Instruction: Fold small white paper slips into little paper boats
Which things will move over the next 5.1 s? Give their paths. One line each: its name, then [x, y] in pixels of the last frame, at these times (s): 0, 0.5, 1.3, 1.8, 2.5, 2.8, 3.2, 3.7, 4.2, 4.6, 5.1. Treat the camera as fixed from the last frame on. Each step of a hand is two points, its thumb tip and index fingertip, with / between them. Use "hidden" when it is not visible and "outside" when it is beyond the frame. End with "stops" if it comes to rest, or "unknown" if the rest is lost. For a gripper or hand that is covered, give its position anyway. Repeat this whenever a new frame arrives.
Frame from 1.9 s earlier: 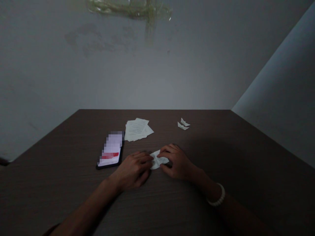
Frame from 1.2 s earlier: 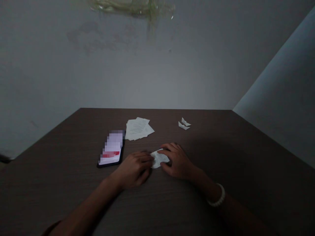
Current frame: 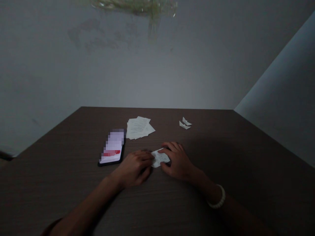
left hand: [150, 168]/[155, 169] [150, 163]/[154, 162] [152, 157]/[152, 160] stops
right hand: [163, 163]/[159, 152] [161, 164]/[158, 153] [158, 166]/[156, 155] stops

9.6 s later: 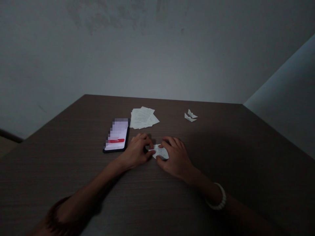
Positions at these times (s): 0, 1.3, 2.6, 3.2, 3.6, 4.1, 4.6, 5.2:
folded white paper slip: [160, 151] [160, 152] [159, 153] [157, 153] [153, 152] stops
left hand: [154, 152]/[153, 150] [151, 154]/[153, 149] [143, 149]/[150, 148] [148, 150]/[149, 150] [146, 148]/[149, 149] stops
right hand: [159, 157]/[160, 149] [160, 158]/[159, 148] [161, 159]/[160, 149] [158, 157]/[156, 153] [156, 160]/[148, 155] [156, 161]/[149, 155] [158, 162]/[153, 161] [159, 163]/[155, 163]

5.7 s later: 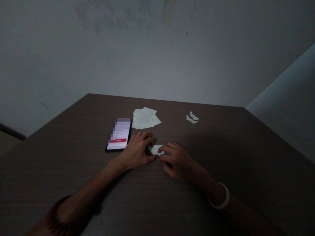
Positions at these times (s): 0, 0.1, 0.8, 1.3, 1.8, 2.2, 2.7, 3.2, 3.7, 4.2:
folded white paper slip: [157, 151] [157, 151] [158, 152] [163, 153] stops
left hand: [156, 156]/[153, 147] [155, 155]/[153, 147] [146, 147]/[155, 149] [157, 153]/[160, 156] [158, 156]/[162, 156] [161, 159]/[163, 156] [160, 158]/[160, 159] [160, 159]/[160, 161] [160, 161]/[161, 164] [160, 161]/[165, 163]
right hand: [163, 163]/[159, 162] [163, 163]/[160, 162] [164, 164]/[162, 165] [170, 159]/[166, 157] [175, 159]/[167, 154] [172, 158]/[167, 158] [171, 156]/[168, 157] [168, 152]/[169, 152] stops

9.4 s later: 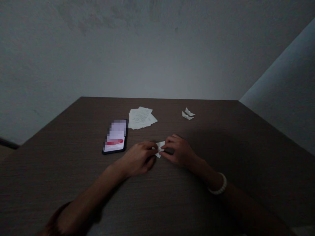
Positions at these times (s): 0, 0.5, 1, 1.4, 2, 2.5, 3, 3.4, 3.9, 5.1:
left hand: [153, 158]/[160, 156] [154, 158]/[159, 158] [154, 160]/[160, 159] [155, 161]/[160, 161] [155, 162]/[162, 157] [155, 162]/[163, 158] [155, 163]/[162, 159] [156, 162]/[162, 159] [155, 164]/[162, 160] [155, 159]/[158, 162]
right hand: [160, 153]/[161, 150] [161, 152]/[161, 150] [161, 153]/[162, 151] [161, 155]/[164, 153] [164, 151]/[164, 151] [163, 152]/[165, 150] [166, 147]/[167, 147] [167, 145]/[168, 144] [171, 140]/[172, 141] [168, 143]/[168, 143]

